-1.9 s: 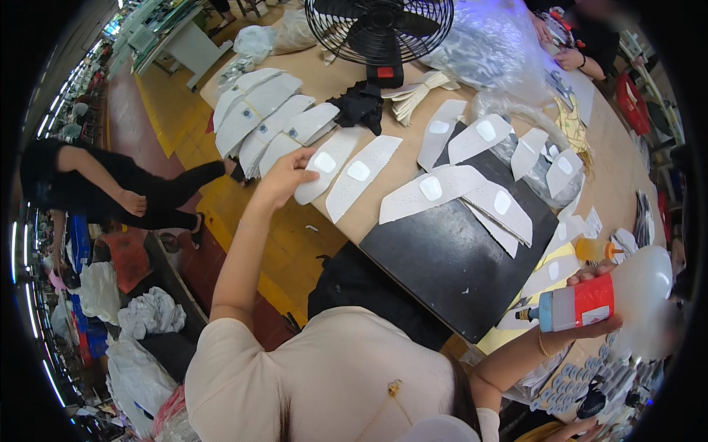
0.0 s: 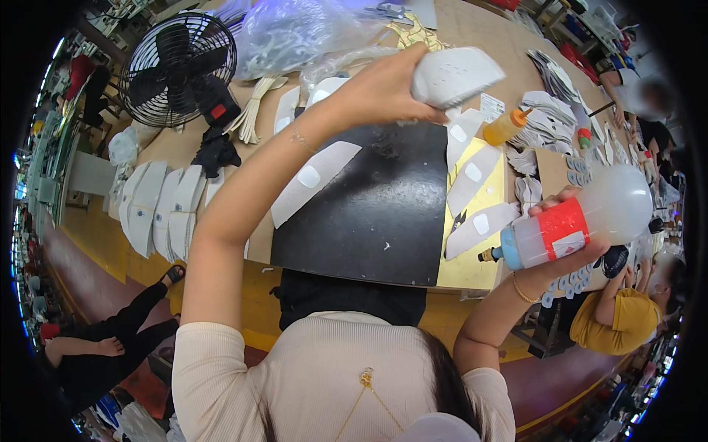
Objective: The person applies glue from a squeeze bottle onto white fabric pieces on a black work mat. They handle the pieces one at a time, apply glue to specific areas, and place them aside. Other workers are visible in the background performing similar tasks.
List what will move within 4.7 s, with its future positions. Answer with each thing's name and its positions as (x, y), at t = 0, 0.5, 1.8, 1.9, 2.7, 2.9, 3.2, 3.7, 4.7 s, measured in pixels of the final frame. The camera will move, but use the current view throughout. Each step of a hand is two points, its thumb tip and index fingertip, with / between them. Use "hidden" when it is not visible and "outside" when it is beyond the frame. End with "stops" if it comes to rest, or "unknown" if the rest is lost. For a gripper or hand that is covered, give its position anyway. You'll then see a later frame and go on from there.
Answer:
large glue squeeze bottle with red label: (575, 224) (583, 216) (554, 182) (542, 186) (495, 160) (493, 155) (505, 161) (515, 150) (489, 125)
stack of white fabric pieces: (456, 76) (378, 209) stops
white fabric piece with patch: (311, 180) (317, 173) (308, 101) stops
white fabric piece with patch: hidden (392, 205) (392, 205) (392, 205) (387, 213) (386, 228) (389, 222) (382, 226) (380, 227)
left hand: (441, 123)/(426, 70) (316, 179)/(302, 154) (348, 202)/(341, 180) (388, 221)/(375, 190) (380, 225)/(395, 208) (381, 239)/(399, 214) (384, 237)/(401, 210) (391, 238)/(409, 214) (392, 234)/(409, 217)
right hand: (602, 247)/(570, 185) (610, 244)/(580, 181) (591, 208)/(545, 151) (581, 205)/(534, 149) (471, 184)/(485, 145) (457, 181)/(476, 145) (456, 189)/(480, 148) (473, 182)/(479, 142) (408, 188)/(428, 145)

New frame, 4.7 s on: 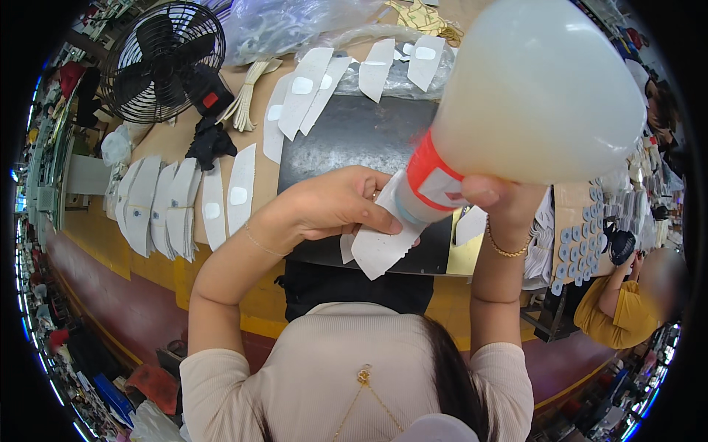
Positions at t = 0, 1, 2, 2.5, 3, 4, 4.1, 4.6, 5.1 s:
large glue squeeze bottle with red label: (511, 116) (563, 155) (543, 161) (529, 135) (533, 125) (532, 113) (544, 116) (545, 119) (579, 169)
white fabric piece with patch: (389, 225) (394, 152) (350, 87) stops
white fabric piece with patch: hidden (398, 206) (404, 203) (398, 211) (402, 208) (396, 199) (396, 201) (407, 193) (392, 80)
left hand: (401, 230)/(418, 209) (393, 169)/(412, 129) (393, 220)/(391, 196) (397, 219)/(410, 185) (402, 214)/(418, 186) (405, 202)/(423, 179) (404, 202)/(422, 178) (407, 202)/(425, 172) (382, 114)/(368, 83)
right hand: (422, 185)/(443, 137) (583, 190)/(539, 125) (541, 195)/(526, 129) (494, 157)/(504, 126) (480, 154)/(497, 119) (451, 163)/(475, 114) (464, 164)/(491, 111) (502, 165)/(513, 112) (582, 191)/(569, 148)

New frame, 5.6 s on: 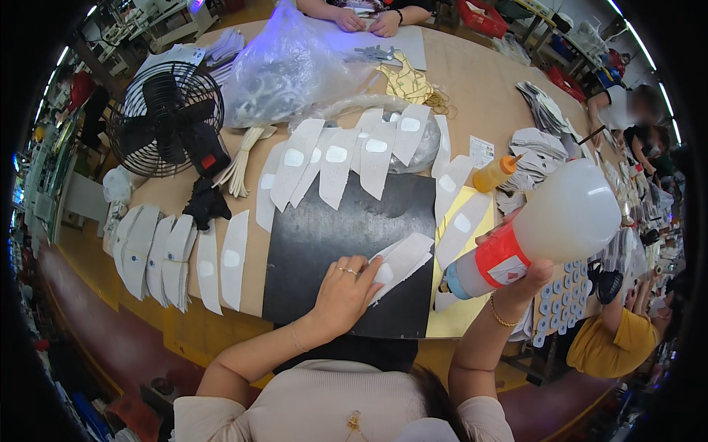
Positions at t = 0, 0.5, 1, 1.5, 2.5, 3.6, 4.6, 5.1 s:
large glue squeeze bottle with red label: (537, 234) (521, 234) (510, 234) (491, 227) (481, 212) (514, 218) (562, 262) (541, 245)
white fabric piece with patch: (383, 273) (383, 273) (382, 270) (372, 283) (379, 288) (386, 291) (406, 153) (406, 153)
left hand: (380, 287)/(378, 258) (374, 277)/(373, 254) (374, 273)/(366, 263) (374, 287)/(381, 258) (378, 285)/(394, 255) (384, 290)/(398, 257) (387, 180)/(374, 148) (377, 277)/(373, 256)
right hand: (542, 265)/(519, 208) (509, 271)/(501, 210) (490, 270)/(497, 207) (452, 260)/(474, 207) (415, 254)/(435, 220) (445, 252)/(473, 206) (577, 288)/(555, 223) (554, 274)/(527, 211)

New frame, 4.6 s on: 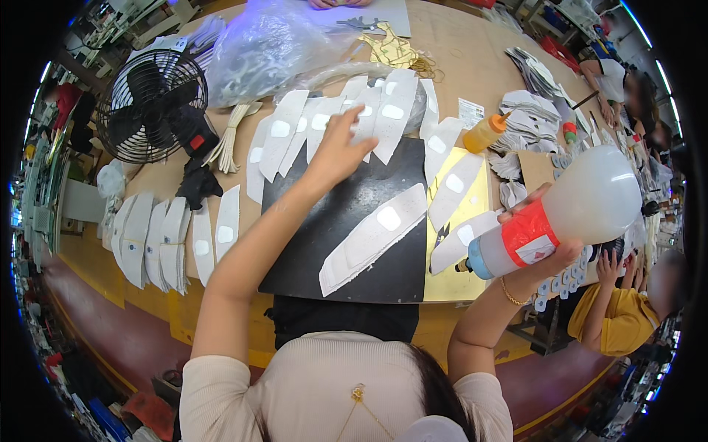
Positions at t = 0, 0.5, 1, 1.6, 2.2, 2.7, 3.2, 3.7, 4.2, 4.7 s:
large glue squeeze bottle with red label: (559, 218) (534, 199) (530, 204) (511, 180) (501, 176) (481, 166) (504, 170) (540, 201) (564, 233) (542, 215)
white fabric piece with patch: (384, 223) (384, 223) (384, 223) (381, 235) (381, 250) (373, 253) (368, 241) (386, 238) (418, 135) (416, 139)
left hand: (374, 143)/(360, 114) (371, 242)/(365, 221) (379, 239)/(369, 219) (382, 245)/(394, 216) (383, 262)/(402, 226) (381, 256)/(400, 223) (372, 251)/(395, 211) (385, 250)/(405, 208) (399, 161)/(389, 130) (366, 250)/(360, 222)
right hand: (576, 244)/(548, 178) (550, 228)/(518, 166) (547, 229)/(523, 171) (492, 202)/(508, 164) (464, 194)/(477, 164) (425, 201)/(445, 166) (448, 197)/(471, 166) (534, 234)/(518, 181) (580, 256)/(554, 203) (558, 239)/(536, 182)

